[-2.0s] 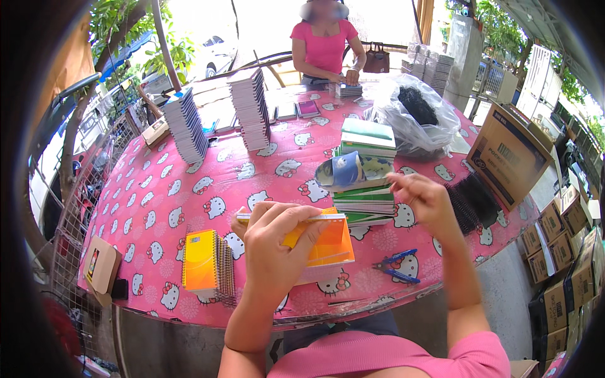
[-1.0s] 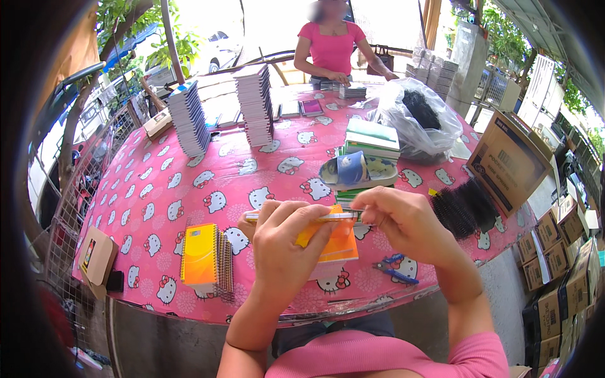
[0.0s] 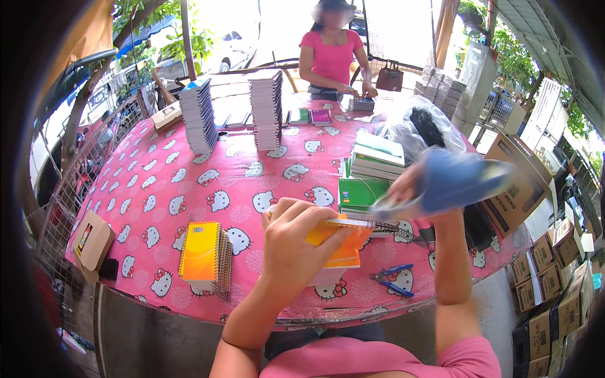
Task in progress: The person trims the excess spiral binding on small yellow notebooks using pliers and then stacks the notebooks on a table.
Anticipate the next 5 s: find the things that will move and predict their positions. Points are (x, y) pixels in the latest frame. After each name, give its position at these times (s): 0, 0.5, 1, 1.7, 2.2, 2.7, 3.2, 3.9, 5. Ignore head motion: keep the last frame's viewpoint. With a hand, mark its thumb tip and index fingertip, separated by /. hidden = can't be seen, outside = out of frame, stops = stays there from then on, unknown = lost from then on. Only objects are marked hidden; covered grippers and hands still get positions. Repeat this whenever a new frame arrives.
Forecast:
blue slide sandal: (444, 184) (348, 188) (355, 161) (367, 183) stops
blue-handled pliers: (390, 279) (390, 279) (390, 279) (389, 282) (362, 297) (389, 281) stops
small yellow notebook: (323, 232) (331, 236) (329, 236) (313, 240) (305, 240) (198, 248) stops
small yellow notebook: (340, 257) (340, 257) (340, 257) (340, 257) (340, 257) (340, 257) (318, 232) stops
black spiral coil: (380, 226) (348, 222) (337, 219) (337, 240) (314, 239) (218, 250) hidden hidden hidden
black spiral coil: hidden hidden hidden hidden hidden hidden hidden (390, 215) (380, 228)
left hand: (340, 230)/(331, 215) (313, 226)/(299, 199) (298, 231)/(289, 209) (330, 275)/(325, 270) (280, 267)/(269, 269) (176, 265)/(176, 265) (300, 231)/(291, 199) (334, 232)/(331, 222) (340, 234)/(335, 224)
right hand: (383, 195)/(389, 185) (371, 194)/(368, 176) (371, 188)/(377, 172) (380, 297)/(389, 266) (374, 307)/(363, 292) (381, 238)/(386, 219) (346, 233)/(358, 214) (401, 221)/(397, 210) (370, 226)/(370, 218)

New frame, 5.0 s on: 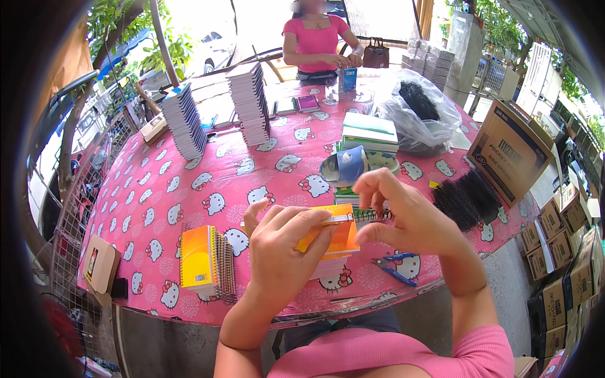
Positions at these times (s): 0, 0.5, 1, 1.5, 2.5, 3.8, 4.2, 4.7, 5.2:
blue slide sandal: (359, 166) (359, 166) (353, 164) (432, 145) (358, 147) (360, 171) stops
blue-handled pliers: (394, 266) (394, 266) (394, 266) (394, 266) (394, 266) (373, 280) (392, 270) stops
small yellow notebook: (306, 230) (306, 233) (300, 235) (316, 227) (308, 236) (289, 236) (173, 271) (197, 261) (197, 261)
small yellow notebook: (338, 241) (338, 241) (338, 241) (338, 241) (338, 241) (338, 241) (338, 241) (318, 223) (299, 225)
black spiral coil: (372, 215) (358, 218) (373, 221) (375, 217) (317, 218) (303, 236) (182, 264) (212, 260) hidden
left hand: (330, 228)/(323, 217) (329, 229)/(322, 205) (311, 234)/(301, 217) (324, 226)/(318, 205) (284, 228)/(275, 209) (268, 265)/(261, 263) (164, 222)/(162, 209) (258, 240)/(238, 201) (315, 222)/(312, 207)
right hand: (361, 215)/(360, 206) (349, 224)/(349, 208) (371, 185)/(378, 163) (385, 186)/(384, 168) (383, 165)/(380, 147) (378, 289)/(372, 273) (379, 238)/(377, 228) (337, 228)/(349, 208) (415, 195)/(425, 187)

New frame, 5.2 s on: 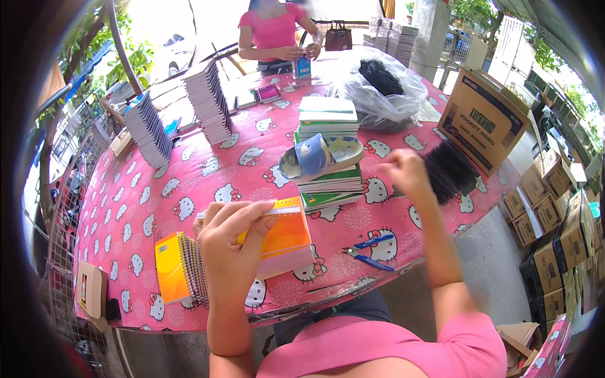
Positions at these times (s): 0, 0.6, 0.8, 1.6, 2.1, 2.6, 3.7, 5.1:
blue slide sandal: (321, 157) (321, 157) (321, 157) (321, 157) (321, 157) (364, 106) (302, 145) (305, 147)
blue-handled pliers: (367, 251) (367, 251) (367, 251) (367, 251) (367, 251) (367, 251) (367, 251) (305, 276)
small yellow notebook: (255, 221) (251, 220) (255, 219) (251, 226) (250, 230) (262, 228) (265, 232) (258, 230)
black spiral coil: hidden hidden (416, 171) (324, 201) (317, 204) (341, 206) (282, 207) (283, 229)
left hand: (268, 216)/(262, 200) (273, 214)/(263, 196) (276, 214)/(266, 199) (278, 219)/(265, 204) (281, 223)/(265, 207) (281, 222)/(265, 209) (240, 225)/(230, 212) (275, 265)/(267, 270)
right hand: (382, 173)/(392, 164) (410, 178)/(414, 174) (407, 165)/(401, 156) (308, 212)/(308, 195) (318, 189)/(309, 172) (339, 152)/(337, 130) (326, 157)/(331, 143) (310, 292)/(302, 256)

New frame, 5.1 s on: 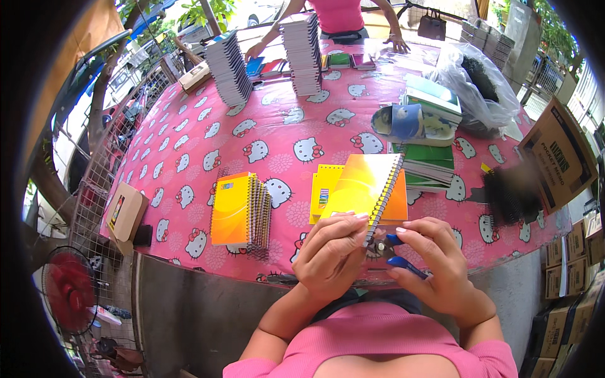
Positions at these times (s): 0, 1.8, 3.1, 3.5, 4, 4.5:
blue-handled pliers: (397, 253) (450, 236) stops
small yellow notebook: (363, 193) (224, 209) stops
black spiral coil: (383, 198) (257, 208) (244, 207) stops
left hand: (364, 233)/(358, 237) (199, 237)/(207, 222) (422, 313)/(391, 319) (481, 349)/(424, 338) (460, 328)/(433, 318) (433, 288)/(428, 273)
right hand: (390, 271)/(399, 232) (248, 205)/(249, 183) outside (499, 175)/(515, 166) (494, 182)/(503, 182) (505, 172)/(510, 169)

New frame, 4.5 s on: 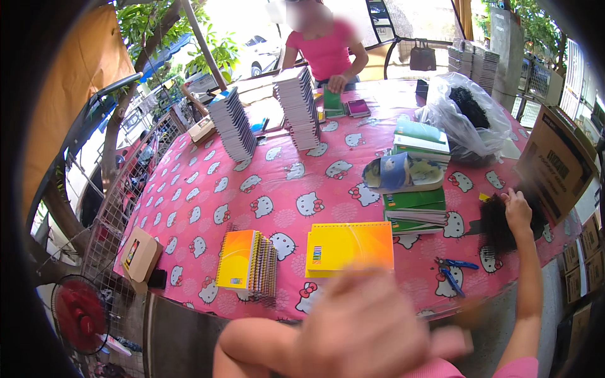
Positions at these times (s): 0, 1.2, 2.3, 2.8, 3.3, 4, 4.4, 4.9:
blue slide sandal: (403, 174) (403, 174) (403, 174) (400, 161) (393, 179) (475, 178) (421, 172) (398, 166)
small yellow notebook: (351, 246) (358, 241) (349, 244) (356, 245) (366, 241) (373, 241) (366, 242) (360, 246)
black spiral coil: (503, 200) (427, 229) (390, 239) (432, 238) (429, 233) (406, 234) (378, 230) (364, 227)
left hand: (408, 326)/(402, 314) (378, 240)/(370, 230) (376, 243)/(370, 231) (371, 242)/(360, 227) (377, 239)/(366, 218) (379, 238)/(365, 224) (344, 231)/(329, 213) (346, 231)/(337, 215)
right hand: (504, 198)/(509, 193) (413, 244)/(411, 228) (396, 231)/(398, 224) (422, 180)/(424, 164) (417, 194)/(419, 178) (426, 205)/(427, 188) (410, 202)/(403, 180) (420, 182)/(425, 164)

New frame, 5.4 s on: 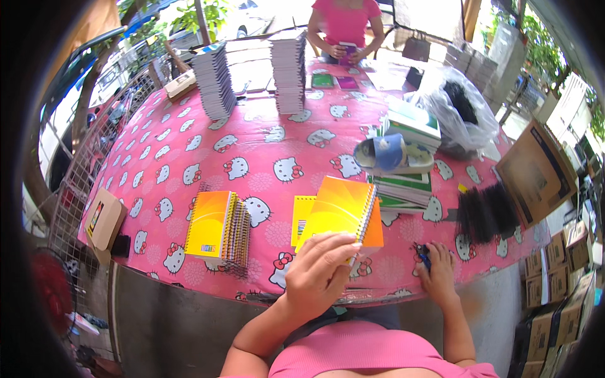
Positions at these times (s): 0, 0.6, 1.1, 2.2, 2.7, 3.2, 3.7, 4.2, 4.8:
blue-handled pliers: (423, 255) (380, 279) (419, 259) (427, 261) stops
small yellow notebook: (337, 214) (343, 223) (183, 209) (209, 222) stops
small yellow notebook: (338, 225) (338, 225) (338, 225) (361, 224) (370, 215) (366, 215) (364, 218) (359, 218) (360, 220)
black spiral coil: (365, 215) (370, 232) (183, 203) (234, 227) hidden hidden hidden hidden hidden
black spiral coil: hidden hidden hidden hidden hidden (468, 201) (422, 205) (409, 213) (430, 216)
left hand: (347, 256)/(352, 246) (350, 260)/(356, 255) (134, 206)/(124, 193) (325, 229)/(309, 192) (362, 216)/(360, 203) (366, 212)/(361, 199) (369, 213)/(368, 201) (367, 216)/(365, 197) (368, 215)/(363, 201)
right hand: (418, 264)/(431, 243) (381, 292)/(371, 271) (413, 262)/(425, 245) (361, 229)/(378, 208) (450, 198)/(461, 197) (464, 197)/(466, 193) (411, 216)/(413, 195) (399, 216)/(404, 201) (405, 166)/(414, 147)

